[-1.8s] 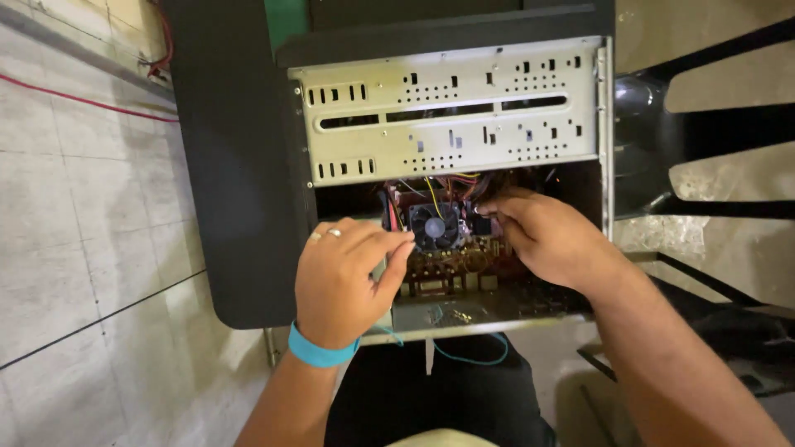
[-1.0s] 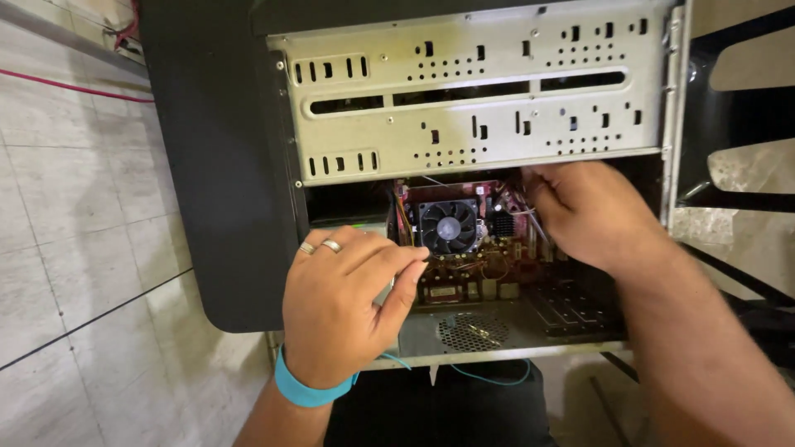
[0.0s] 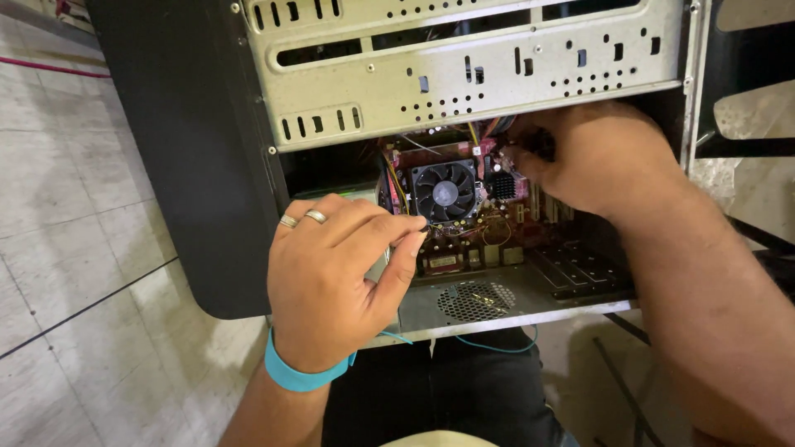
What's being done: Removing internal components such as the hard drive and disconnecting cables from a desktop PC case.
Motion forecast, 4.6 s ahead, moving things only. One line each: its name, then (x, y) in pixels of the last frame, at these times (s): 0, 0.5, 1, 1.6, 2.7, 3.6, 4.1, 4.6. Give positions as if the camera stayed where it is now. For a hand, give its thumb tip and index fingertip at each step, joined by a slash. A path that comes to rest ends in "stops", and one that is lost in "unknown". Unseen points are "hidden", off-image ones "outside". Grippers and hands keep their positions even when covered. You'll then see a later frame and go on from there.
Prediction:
bundle of multicolored wires: (494, 130) (494, 130) (513, 134) stops
left hand: (416, 227)/(418, 230) (417, 226)/(419, 227) (414, 227)/(416, 230) (410, 226)/(410, 233) (396, 230)/(392, 222) (406, 199)/(390, 205) (400, 203)/(387, 211) (388, 194)/(398, 185)
right hand: (515, 158)/(524, 134) (524, 158)/(530, 154) (516, 218)/(525, 220) (498, 224)/(499, 225) (478, 235)/(485, 231) (432, 231)/(442, 244) (401, 254)/(424, 250) (473, 192)/(452, 182)

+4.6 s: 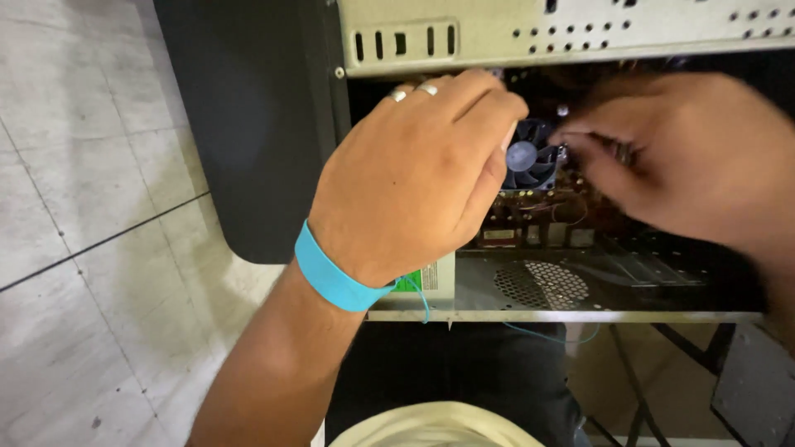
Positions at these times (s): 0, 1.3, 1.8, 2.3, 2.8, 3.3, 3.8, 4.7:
yellow and black power cable: hidden hidden hidden hidden hidden (702, 112) (752, 81) hidden
left hand: (491, 139)/(505, 128) (520, 138)/(489, 140) (509, 131)/(483, 141) (499, 125)/(479, 141) (501, 123)/(477, 139) (471, 74)/(515, 79) (506, 82)/(532, 95) (594, 202)/(632, 176)
right hand: (576, 152)/(550, 137) (493, 189)/(498, 198) (486, 197)/(492, 208) (491, 203)/(500, 217) (492, 208)/(524, 211) (789, 117)/(768, 110) outside (549, 282)/(571, 289)

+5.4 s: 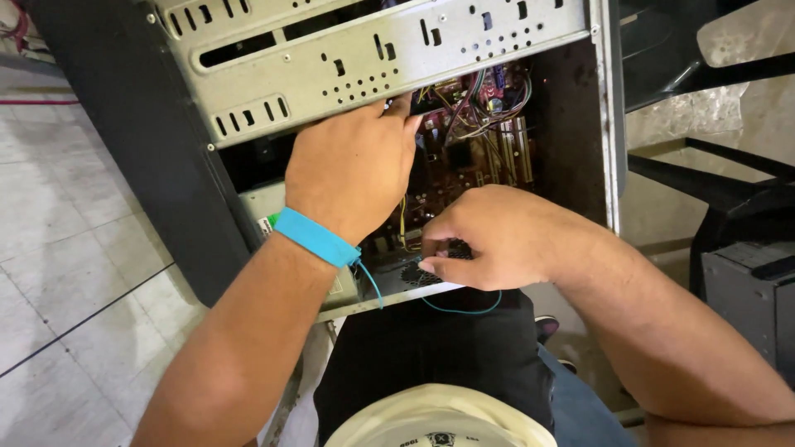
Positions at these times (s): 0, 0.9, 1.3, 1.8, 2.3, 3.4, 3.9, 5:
bundle of multicolored wires: (478, 102) (483, 93) (483, 87) (460, 82) (472, 90) (449, 75) (440, 59) (438, 60)
left hand: (415, 122)/(404, 103) (416, 118)/(404, 96) (417, 119)/(403, 97) (424, 114)/(401, 116) (424, 117)/(406, 88) (412, 109)/(409, 101) (411, 102)/(409, 90) (411, 97)/(406, 102)
right hand: (428, 269)/(442, 269) (468, 188)/(475, 138) (497, 149)/(507, 88) (524, 115)/(503, 42) (521, 189)/(513, 175) (469, 78)/(459, 62) (451, 69)/(450, 64) (449, 72)/(464, 72)

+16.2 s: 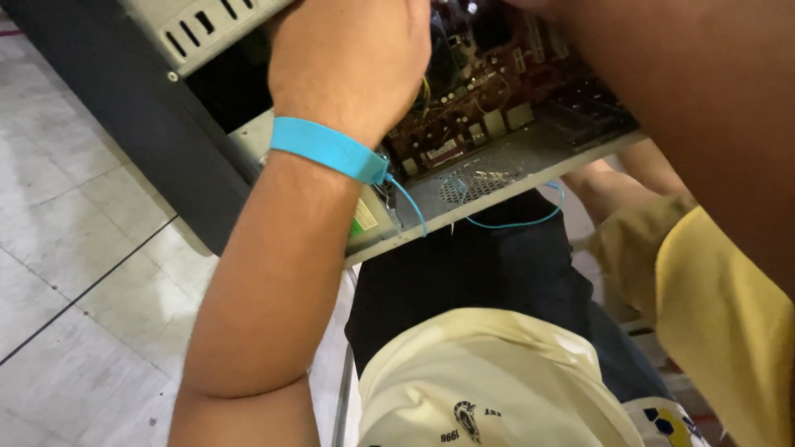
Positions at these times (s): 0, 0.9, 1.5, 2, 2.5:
left hand: outside/(386, 43) (401, 0)/(388, 40) outside/(404, 29) (457, 81)/(433, 83) (480, 57)/(434, 67)

